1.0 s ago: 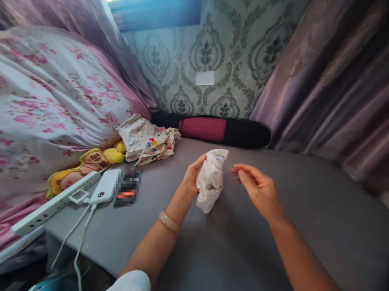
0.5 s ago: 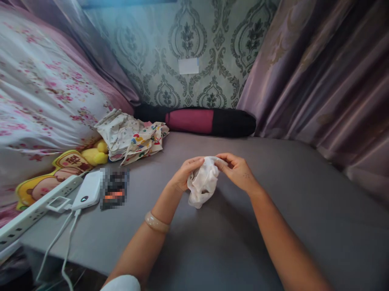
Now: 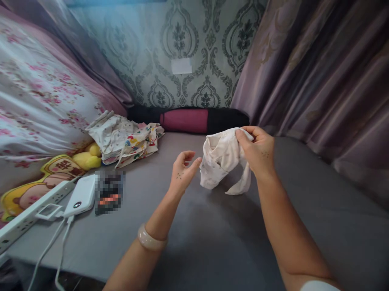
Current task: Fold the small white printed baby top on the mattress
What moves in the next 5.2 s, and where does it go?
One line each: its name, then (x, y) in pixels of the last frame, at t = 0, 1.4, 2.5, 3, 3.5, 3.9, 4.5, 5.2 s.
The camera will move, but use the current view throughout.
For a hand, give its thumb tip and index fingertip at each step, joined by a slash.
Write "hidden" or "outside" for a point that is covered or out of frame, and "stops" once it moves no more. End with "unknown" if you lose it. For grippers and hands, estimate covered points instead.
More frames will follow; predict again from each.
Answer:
small white printed baby top: (224, 155) (242, 170) (262, 152) (266, 160) (256, 160) (259, 166) (246, 176) (252, 148)
left hand: (201, 158)/(196, 155) (200, 148)/(199, 146) (212, 115)/(209, 115) (219, 113)/(213, 113) (221, 119)/(217, 119) (221, 128)/(214, 129) (215, 129)/(210, 129) (206, 115)/(207, 119)
right hand: (238, 130)/(237, 131) (283, 151)/(279, 151) (323, 122)/(316, 125) (322, 120)/(312, 123) (313, 140)/(298, 142) (315, 137)/(295, 138) (311, 139)/(294, 139) (296, 123)/(292, 124)

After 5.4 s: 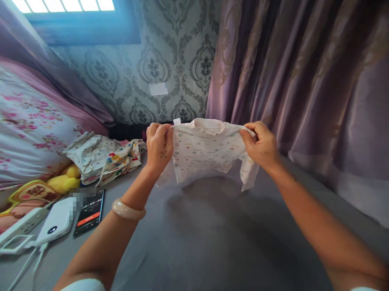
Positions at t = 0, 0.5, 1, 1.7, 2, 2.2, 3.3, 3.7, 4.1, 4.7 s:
small white printed baby top: (207, 150) (203, 201) (201, 203) (200, 194) (200, 195) (200, 195) (201, 192) stops
left hand: (171, 131)/(173, 130) (162, 145)/(165, 144) (179, 165)/(180, 166) (180, 163)/(180, 164) (185, 164)/(183, 164) (190, 163)/(188, 163) (157, 187)/(152, 190) (158, 190)/(155, 193) (153, 178)/(154, 178) (152, 179)/(149, 175)
right hand: (243, 131)/(241, 131) (239, 146)/(239, 145) (219, 165)/(218, 165) (214, 162)/(214, 162) (209, 164)/(210, 162) (206, 163)/(206, 162) (247, 190)/(249, 191) (250, 194)/(252, 199) (254, 177)/(251, 175) (255, 182)/(256, 175)

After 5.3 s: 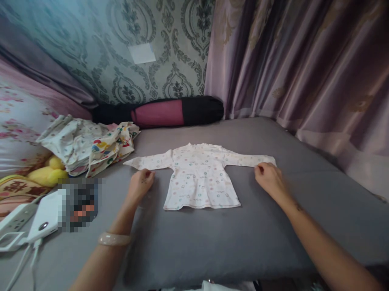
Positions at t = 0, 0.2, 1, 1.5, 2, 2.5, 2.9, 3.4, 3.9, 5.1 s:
left hand: (153, 172)/(152, 175) (171, 171)/(167, 176) (177, 171)/(175, 173) (176, 163)/(173, 169) (171, 167)/(169, 166) (175, 194)/(171, 187) (168, 196)/(166, 190) (198, 176)/(198, 168) (205, 179)/(198, 169) (204, 176)/(192, 166)
right hand: (256, 167)/(256, 168) (227, 172)/(231, 177) unknown

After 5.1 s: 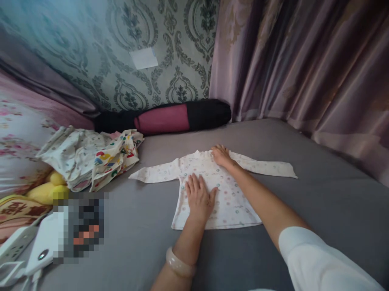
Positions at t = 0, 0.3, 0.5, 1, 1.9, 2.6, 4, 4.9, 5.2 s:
left hand: (217, 189)/(202, 177) (216, 188)/(196, 176) (213, 186)/(196, 176) (211, 184)/(193, 174) (203, 183)/(191, 174) (207, 203)/(197, 188) (178, 195)/(177, 186) (203, 178)/(201, 177) (226, 171)/(226, 164)
right hand: (213, 152)/(211, 152) (213, 150)/(212, 149) (204, 150)/(201, 148) (197, 151)/(196, 152) (213, 165)/(216, 155) (217, 205)/(214, 188) (261, 186)/(256, 180) (288, 161)/(290, 170) (277, 160)/(281, 166)

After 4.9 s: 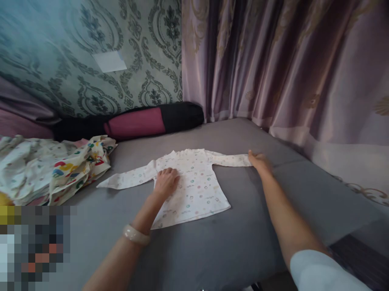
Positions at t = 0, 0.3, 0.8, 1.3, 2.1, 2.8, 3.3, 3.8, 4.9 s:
left hand: (178, 176)/(177, 175) (199, 167)/(200, 161) (210, 162)/(207, 155) (212, 162)/(206, 153) (215, 163)/(208, 151) (167, 156)/(171, 159) (175, 163)/(177, 159) (166, 162)/(168, 159) (167, 168)/(168, 160)
right hand: (250, 152)/(253, 160) (242, 152)/(246, 157) (236, 152)/(238, 155) (248, 131)/(252, 129) (227, 126)/(229, 127) (185, 154)/(186, 150) (212, 141)/(213, 142) (211, 146)/(210, 145) (172, 168)/(171, 160)

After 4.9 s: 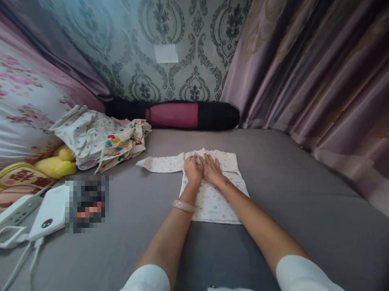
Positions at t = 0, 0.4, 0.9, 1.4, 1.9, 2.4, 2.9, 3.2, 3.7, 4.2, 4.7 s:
left hand: (196, 164)/(198, 156) (199, 160)/(200, 157) (205, 164)/(200, 157) unknown
right hand: (201, 165)/(200, 157) (201, 167)/(201, 157) (222, 164)/(229, 156) (235, 163)/(240, 158) (239, 157)/(237, 159) (223, 150)/(225, 151) (223, 149)/(225, 151) (225, 151)/(225, 152) (210, 163)/(211, 156) (212, 166)/(215, 158) (217, 165)/(221, 158)

